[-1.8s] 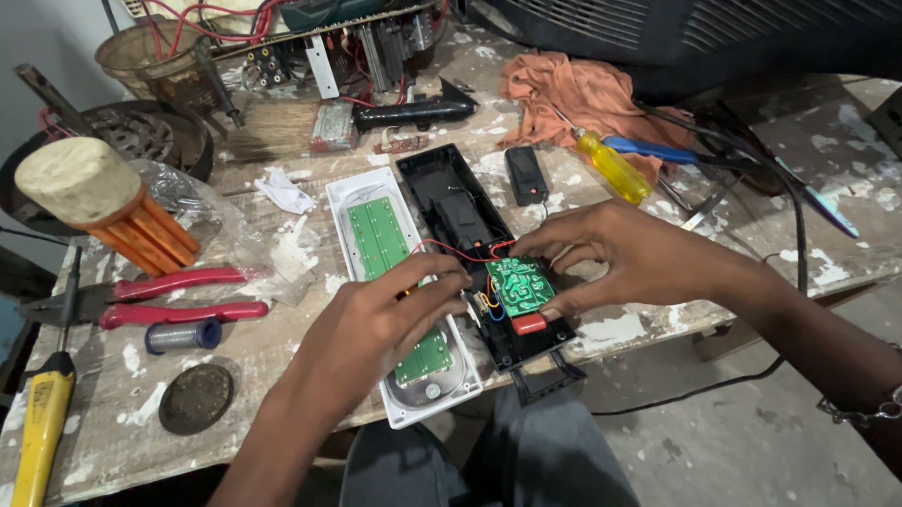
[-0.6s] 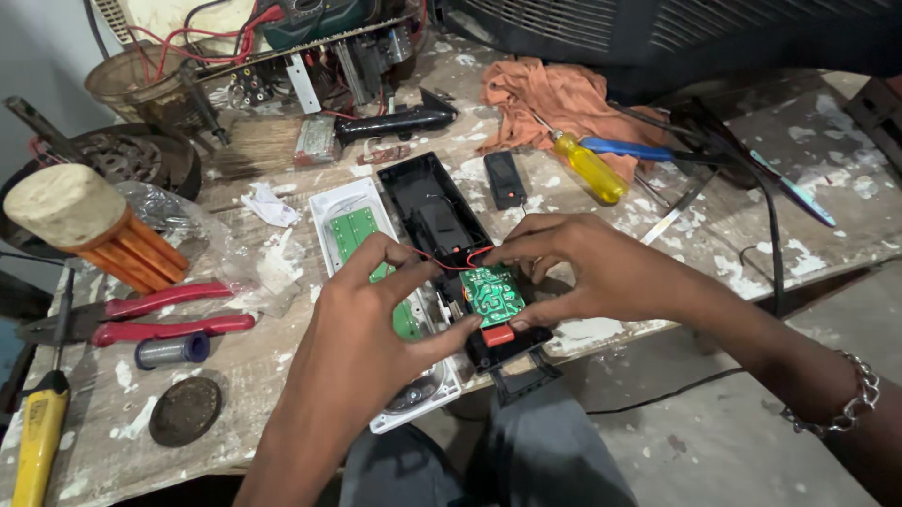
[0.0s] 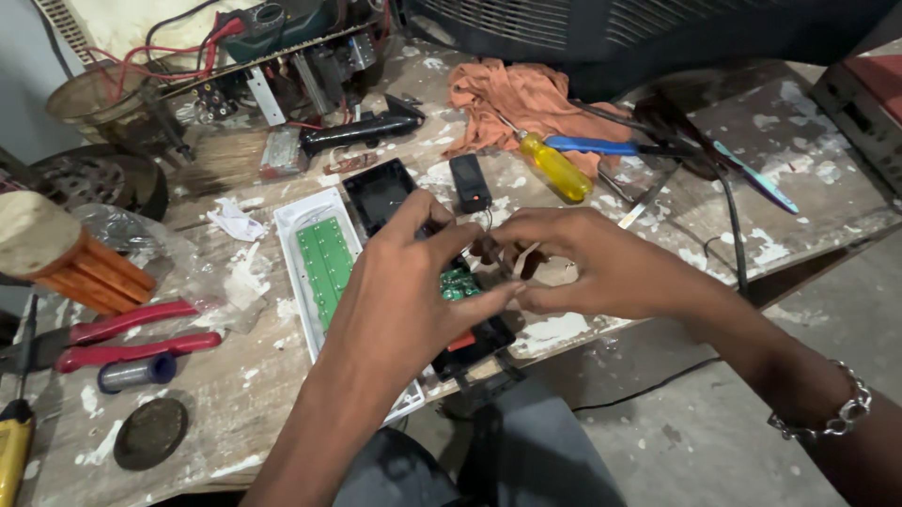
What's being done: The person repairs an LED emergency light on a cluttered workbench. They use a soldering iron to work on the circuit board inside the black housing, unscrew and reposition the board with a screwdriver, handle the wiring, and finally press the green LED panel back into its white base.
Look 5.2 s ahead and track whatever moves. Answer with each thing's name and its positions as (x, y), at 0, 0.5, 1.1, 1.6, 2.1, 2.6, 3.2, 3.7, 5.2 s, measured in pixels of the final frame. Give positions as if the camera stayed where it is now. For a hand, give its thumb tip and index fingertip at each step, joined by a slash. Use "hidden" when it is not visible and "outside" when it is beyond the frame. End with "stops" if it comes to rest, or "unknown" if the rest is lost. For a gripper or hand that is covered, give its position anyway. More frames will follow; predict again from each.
small green circuit board with red capacitor: (458, 290) (458, 290) (458, 290) (458, 290) (458, 290) (458, 290) (458, 290) (458, 290) (424, 198)
orange precision screwdriver: hidden (433, 279) (498, 237) (607, 169) (426, 239) (493, 223) (536, 199) (539, 188) hidden
small black plastic strip: hidden (566, 259) (635, 250) stops
thin red and black lead wires: (396, 266) (396, 266) (396, 266) (396, 266) (396, 266) (396, 266) (396, 266) (396, 266) (424, 223)
left hand: (507, 295)/(481, 231) (562, 283)/(543, 223) (549, 278)/(535, 246) (574, 209)/(571, 185) (342, 138)/(418, 159) (443, 339)/(410, 249) (460, 378)/(424, 265) (470, 372)/(430, 268) (399, 206)/(392, 219)
right hand: (516, 306)/(486, 242) (568, 250)/(555, 245) (627, 262)/(619, 243) (563, 285)/(554, 215) (438, 278)/(426, 273) (526, 240)/(520, 218) (570, 201)/(558, 185) (577, 193)/(565, 175) (445, 222)/(433, 181)

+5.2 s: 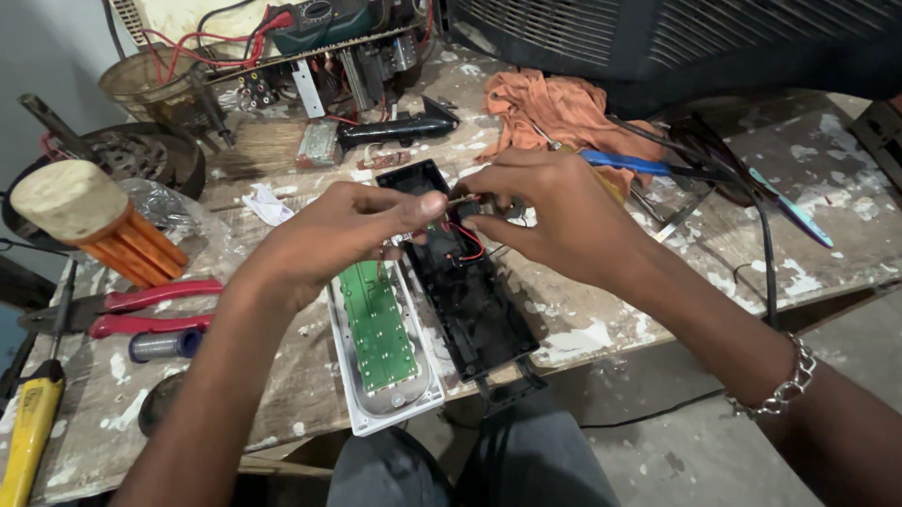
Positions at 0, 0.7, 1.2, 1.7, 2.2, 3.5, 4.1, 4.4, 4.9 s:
small green circuit board with red capacitor: (458, 206) (453, 183) (472, 211) (461, 276) (474, 228) (472, 197) (476, 249) (474, 309) (477, 327)
thin red and black lead wires: (454, 228) (394, 234) (384, 242) (380, 258) (404, 250) (401, 235) (378, 266) (385, 273) (388, 276)
left hand: (433, 210)/(420, 222) (379, 225)/(387, 203) (350, 224)/(360, 212) (364, 222)/(365, 208) (412, 241)/(426, 221) (389, 243)/(394, 225) (354, 273)/(363, 258) (349, 284)/(355, 266) (344, 276)/(357, 258)
right hand: (472, 229)/(464, 190) (483, 211)/(482, 178) (502, 233)/(489, 189) (515, 285)/(487, 258) (511, 243)/(506, 211) (501, 223)/(505, 190) (524, 267)/(515, 234) (532, 324)/(510, 295) (536, 343)/(508, 317)

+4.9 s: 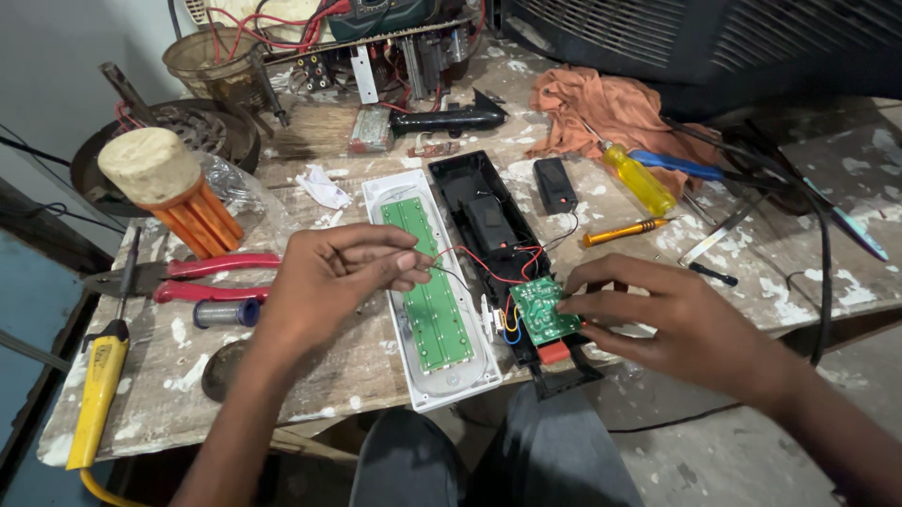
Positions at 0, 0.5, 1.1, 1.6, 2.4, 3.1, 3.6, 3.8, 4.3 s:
small green circuit board with red capacitor: (544, 313) (539, 309) (560, 323) stops
thin red and black lead wires: (458, 259) (464, 251) (452, 244) (450, 237) (467, 237) (474, 239) stops
left hand: (404, 259)/(413, 244) (421, 246)/(423, 230) (422, 247)/(425, 224) (440, 250)/(437, 222) (451, 257)/(451, 234) (459, 263)/(456, 242) (455, 263)/(462, 242) (456, 265)/(465, 243) (450, 253)/(455, 236)
right hand: (587, 336)/(563, 308) (527, 295)/(516, 259) (459, 252)/(452, 230) (462, 240)/(457, 229) (485, 254)/(488, 239) (490, 262)/(494, 250) (490, 263)/(494, 252) (491, 263)/(495, 252) (488, 264)/(488, 250)

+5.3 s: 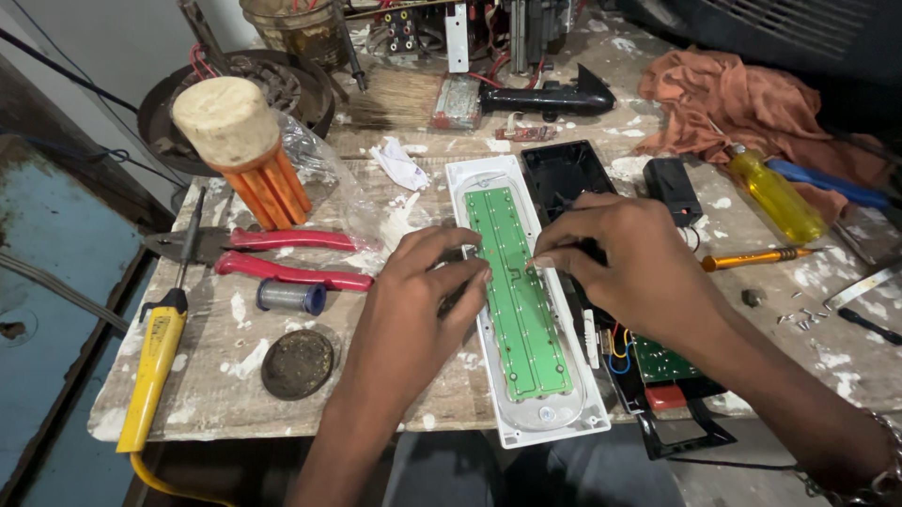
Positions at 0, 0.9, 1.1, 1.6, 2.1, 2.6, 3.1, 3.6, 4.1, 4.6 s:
thin red and black lead wires: (533, 263) (522, 270) (522, 272) (521, 272) (518, 277) (519, 277) (519, 278) (518, 277) (521, 283) (529, 270)
left hand: (480, 284)/(483, 263) (470, 275)/(473, 252) (469, 275)/(474, 253) (468, 278)/(474, 254) (499, 303)/(500, 281) (507, 304)/(505, 283) (509, 309)/(505, 288) (498, 300)/(494, 285) (504, 299)/(502, 274) (512, 279)/(515, 259)
right hand: (547, 262)/(541, 248) (549, 271)/(529, 255) (550, 269)/(527, 254) (541, 277)/(530, 261) (552, 274)/(529, 264) (545, 275)/(531, 267) (541, 281)/(534, 267) (541, 280)/(536, 265) (538, 301)/(537, 279) (539, 290)/(537, 263)

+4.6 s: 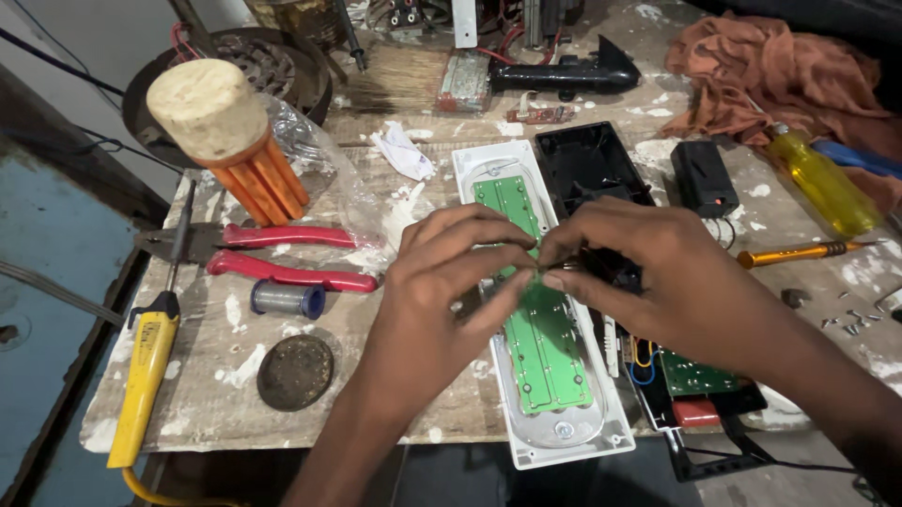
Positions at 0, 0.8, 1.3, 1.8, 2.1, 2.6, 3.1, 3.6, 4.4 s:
left hand: (524, 278)/(527, 256) (529, 266)/(535, 243) (486, 279)/(491, 255) (489, 303)/(483, 280) (487, 307)/(480, 286) (485, 317)/(481, 292) (484, 312)/(480, 292) (485, 311)/(481, 289) (489, 312)/(482, 283)
right hand: (554, 290)/(552, 260) (560, 267)/(559, 243) (554, 272)/(553, 253) (568, 278)/(555, 259) (569, 277)/(565, 256) (572, 276)/(574, 252) (571, 282)/(571, 258) (572, 285)/(575, 262) (565, 270)/(561, 250)

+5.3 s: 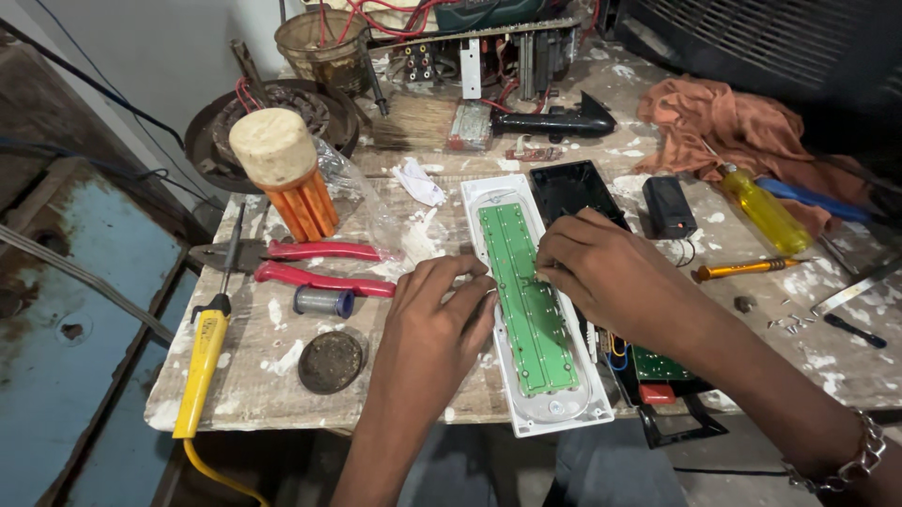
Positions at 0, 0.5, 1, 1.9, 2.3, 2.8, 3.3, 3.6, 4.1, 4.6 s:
left hand: (493, 307)/(488, 284) (494, 308)/(489, 285) (493, 306)/(488, 283) (505, 300)/(501, 275) (525, 287)/(527, 264) (527, 292)/(532, 272) (525, 282)/(532, 274) (523, 284)/(530, 273) (530, 293)/(532, 275) (529, 298)/(527, 276)

